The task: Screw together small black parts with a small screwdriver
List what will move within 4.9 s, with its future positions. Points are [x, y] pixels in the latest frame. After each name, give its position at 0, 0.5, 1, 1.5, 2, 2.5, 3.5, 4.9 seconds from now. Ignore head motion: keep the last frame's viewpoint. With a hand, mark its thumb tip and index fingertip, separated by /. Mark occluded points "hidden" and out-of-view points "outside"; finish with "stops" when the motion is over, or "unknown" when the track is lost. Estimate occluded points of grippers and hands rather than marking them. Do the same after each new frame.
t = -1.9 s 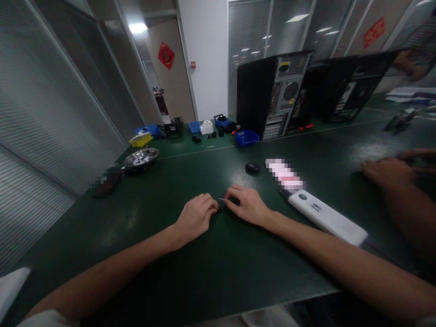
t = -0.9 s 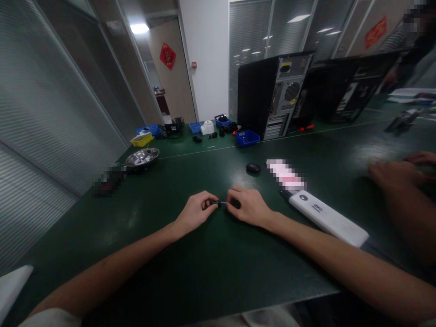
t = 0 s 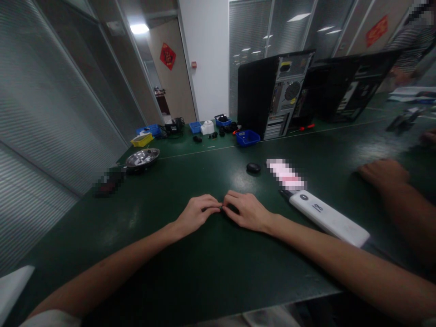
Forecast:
small black-handled screwdriver: [230, 207] [232, 202] [234, 201] [236, 197] stops
black mouse base with circuit board: [214, 209] [213, 208] [214, 206] [216, 201] [193, 190] [140, 180] hidden hidden
left hand: [219, 210]/[226, 209] [219, 208]/[227, 200] [219, 207]/[228, 199] [220, 204]/[227, 201] [190, 192]/[197, 188] [144, 179]/[146, 176] [144, 179]/[145, 179] [206, 207]/[212, 204]
right hand: [226, 210]/[226, 209] [227, 203]/[226, 201] [231, 201]/[231, 200] stops

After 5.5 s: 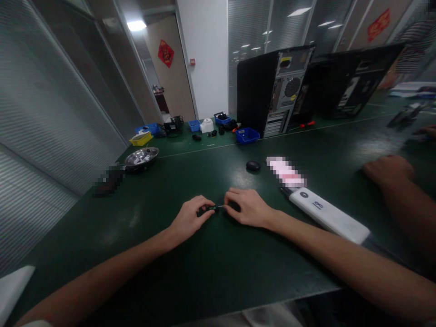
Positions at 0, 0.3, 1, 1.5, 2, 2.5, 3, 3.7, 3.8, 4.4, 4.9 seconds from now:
black mouse base with circuit board: [206, 210] [206, 211] [206, 213] [205, 213] [206, 212] [208, 210] [205, 201] hidden hidden hidden hidden
left hand: [214, 213]/[216, 208] [214, 213]/[216, 208] [212, 213]/[219, 210] [213, 214]/[219, 210] [213, 213]/[222, 200] [212, 212]/[221, 201] [202, 202]/[211, 195] [136, 179]/[136, 177] stops

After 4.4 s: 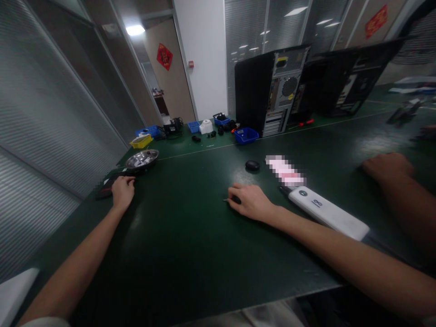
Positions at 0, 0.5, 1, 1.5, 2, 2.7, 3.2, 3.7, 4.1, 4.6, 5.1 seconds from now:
small black-handled screwdriver: [234, 199] [234, 199] [233, 199] [234, 199] [233, 199] [231, 201] [230, 206] [228, 209] [227, 212] [230, 205] [234, 201]
black mouse base with circuit board: hidden hidden hidden hidden [156, 175] [207, 208] [207, 210] [206, 214] [207, 215] [208, 213] [210, 212]
left hand: [133, 180]/[134, 178] [134, 181]/[136, 179] [134, 181]/[135, 180] [135, 180]/[134, 180] [158, 176]/[160, 174] [214, 213]/[216, 205] [213, 212]/[217, 207] [214, 214]/[220, 212] [213, 216]/[221, 213] [213, 214]/[223, 202] [213, 213]/[224, 201]
right hand: [231, 202]/[232, 201] [230, 202]/[232, 201] [230, 202]/[232, 201] [230, 202]/[232, 201] [230, 202]/[232, 201] [227, 204]/[229, 202] [225, 209]/[227, 207] [223, 211]/[225, 210] [221, 213]/[221, 212] [225, 206]/[224, 204] [231, 202]/[232, 201]

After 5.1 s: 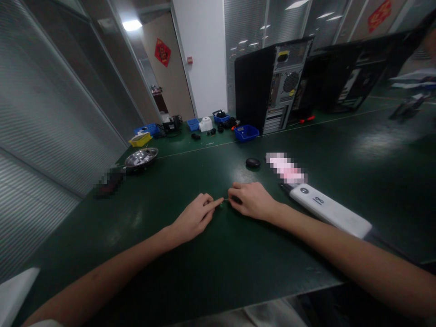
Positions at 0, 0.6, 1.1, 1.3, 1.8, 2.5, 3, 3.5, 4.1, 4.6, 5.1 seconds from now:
small black-handled screwdriver: [234, 199] [235, 197] [235, 196] [235, 197] [235, 196] [235, 196] [235, 196] [235, 197] [232, 201] [231, 206] [229, 208]
black mouse base with circuit board: [210, 211] [213, 206] [136, 179] hidden hidden hidden hidden hidden hidden hidden hidden
black mouse base with circuit board: hidden hidden hidden hidden hidden hidden hidden [197, 190] [210, 209] [208, 210] [208, 214]
left hand: [214, 212]/[224, 199] [208, 206]/[218, 202] [140, 180]/[141, 177] [135, 180]/[136, 177] [133, 180]/[135, 177] [135, 181]/[137, 178] [135, 180]/[136, 179] [196, 192]/[200, 189] [217, 213]/[218, 206] [216, 211]/[219, 207] [216, 214]/[222, 211]
right hand: [231, 201]/[233, 200] [231, 199]/[234, 198] [231, 199]/[234, 198] [231, 199]/[234, 198] [231, 199]/[234, 198] [231, 199]/[234, 198] [231, 199]/[234, 199] [231, 199]/[234, 198] [229, 204]/[230, 204] [226, 208]/[228, 208] [224, 211]/[225, 210]

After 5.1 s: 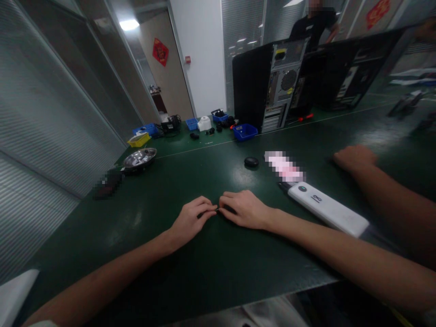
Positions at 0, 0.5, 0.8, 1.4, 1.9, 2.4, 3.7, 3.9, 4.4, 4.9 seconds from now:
small black-handled screwdriver: [227, 208] [229, 204] [232, 203] [234, 196] stops
black mouse base with circuit board: [206, 213] [206, 212] [208, 213] [214, 207] [136, 181] hidden hidden hidden hidden hidden
black mouse base with circuit board: hidden hidden hidden hidden hidden hidden hidden hidden [161, 177] [209, 214]
left hand: [214, 213]/[220, 211] [213, 211]/[222, 201] [214, 212]/[225, 201] [212, 208]/[222, 204] [141, 180]/[142, 177] [134, 180]/[136, 178] [135, 181]/[134, 180] [134, 180]/[134, 180] [162, 179]/[165, 176] [212, 218]/[219, 210]
right hand: [222, 211]/[224, 210] [223, 206]/[224, 204] [227, 205]/[229, 203] [231, 198]/[234, 197] [230, 199]/[233, 198] stops

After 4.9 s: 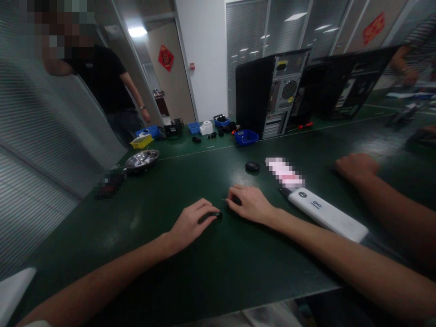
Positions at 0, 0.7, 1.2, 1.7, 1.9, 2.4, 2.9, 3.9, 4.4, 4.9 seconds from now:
small black-handled screwdriver: [233, 200] [230, 209] [228, 212] [228, 210] [230, 206] stops
black mouse base with circuit board: [211, 216] [207, 214] [207, 217] [206, 216] [207, 217] [209, 214] [211, 210] [129, 182] stops
left hand: [214, 220]/[220, 212] [214, 216]/[217, 210] [213, 217]/[220, 214] [213, 216]/[221, 211] [213, 217]/[222, 205] [214, 216]/[222, 204] [211, 211]/[219, 204] [134, 181]/[135, 179] stops
right hand: [229, 201]/[232, 201] [226, 211]/[228, 210] [223, 214]/[223, 213] [222, 212]/[222, 211] [224, 209]/[224, 208] [229, 209]/[232, 207] stops

